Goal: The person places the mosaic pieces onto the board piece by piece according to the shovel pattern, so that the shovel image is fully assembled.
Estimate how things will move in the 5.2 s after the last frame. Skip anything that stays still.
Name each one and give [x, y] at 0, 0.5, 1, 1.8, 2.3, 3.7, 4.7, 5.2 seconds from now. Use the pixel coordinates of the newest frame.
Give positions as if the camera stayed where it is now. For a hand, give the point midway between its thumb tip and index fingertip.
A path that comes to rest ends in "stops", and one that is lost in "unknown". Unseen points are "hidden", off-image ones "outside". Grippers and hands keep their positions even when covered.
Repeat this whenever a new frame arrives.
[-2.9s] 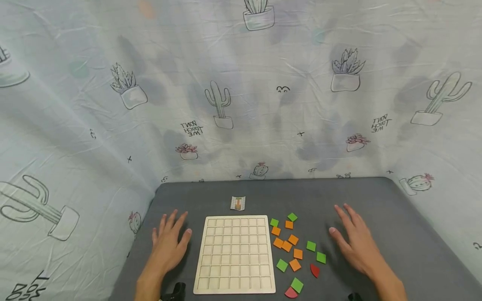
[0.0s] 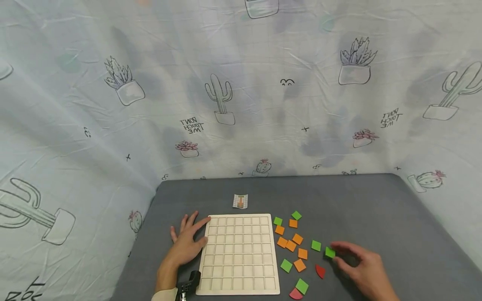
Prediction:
green square tile: [330, 253] [326, 233] [308, 220] [277, 205] [262, 200] [231, 218] [229, 221] [229, 222]
right hand: [330, 255] [327, 235] [309, 221] [279, 206] [262, 202] [229, 218] [225, 222] [230, 223]

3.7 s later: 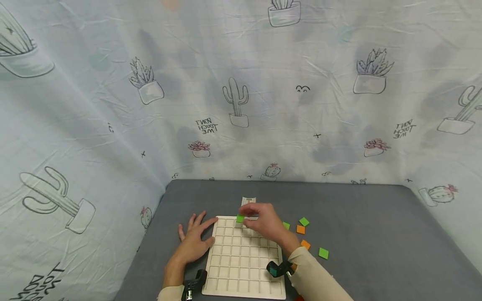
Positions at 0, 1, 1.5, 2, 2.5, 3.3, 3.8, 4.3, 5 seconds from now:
right hand: [238, 219] [234, 223] [238, 224] [270, 231] [303, 236] [326, 252] stops

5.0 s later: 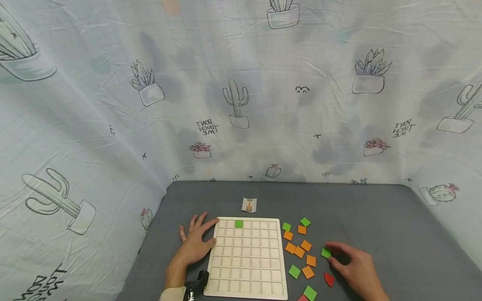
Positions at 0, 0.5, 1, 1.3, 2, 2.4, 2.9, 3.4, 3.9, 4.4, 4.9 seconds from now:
green square tile: [326, 253] [327, 245] [311, 227] [295, 218] [269, 214] [258, 215] [251, 219] [249, 224] stops
right hand: [325, 255] [327, 247] [311, 228] [296, 219] [269, 215] [257, 216] [249, 221] [246, 224] [244, 225] [246, 222] [261, 222]

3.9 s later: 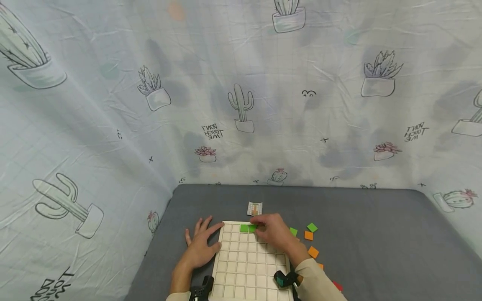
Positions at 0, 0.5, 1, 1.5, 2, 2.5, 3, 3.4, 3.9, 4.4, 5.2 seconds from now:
green square tile: [313, 227] [313, 227] [313, 227] [313, 227] [313, 227] [313, 227] [311, 227] [312, 228] [315, 227] [318, 226] [290, 218]
right hand: [250, 229] [252, 227] [267, 227] [290, 227] [309, 227] [311, 226] [310, 226] [311, 227] [316, 226] [319, 225] [290, 219]

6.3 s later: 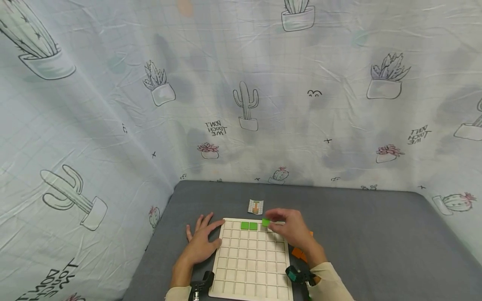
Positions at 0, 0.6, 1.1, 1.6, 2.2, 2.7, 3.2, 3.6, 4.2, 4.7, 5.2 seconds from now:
right hand: [265, 223] [260, 226] [260, 226] [270, 226] [301, 232] [320, 232] [315, 230] [313, 232] [310, 235] stops

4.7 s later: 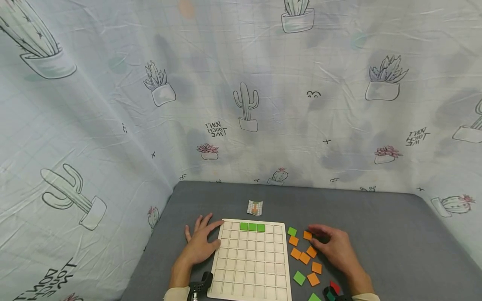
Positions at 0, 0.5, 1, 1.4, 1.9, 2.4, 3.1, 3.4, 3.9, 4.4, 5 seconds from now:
orange square tile: [307, 236] [308, 235] [311, 230] [302, 225] [277, 223] [263, 225] [255, 232] stops
right hand: [308, 236] [309, 236] [312, 231] [303, 226] [277, 224] [262, 226] [254, 231] stops

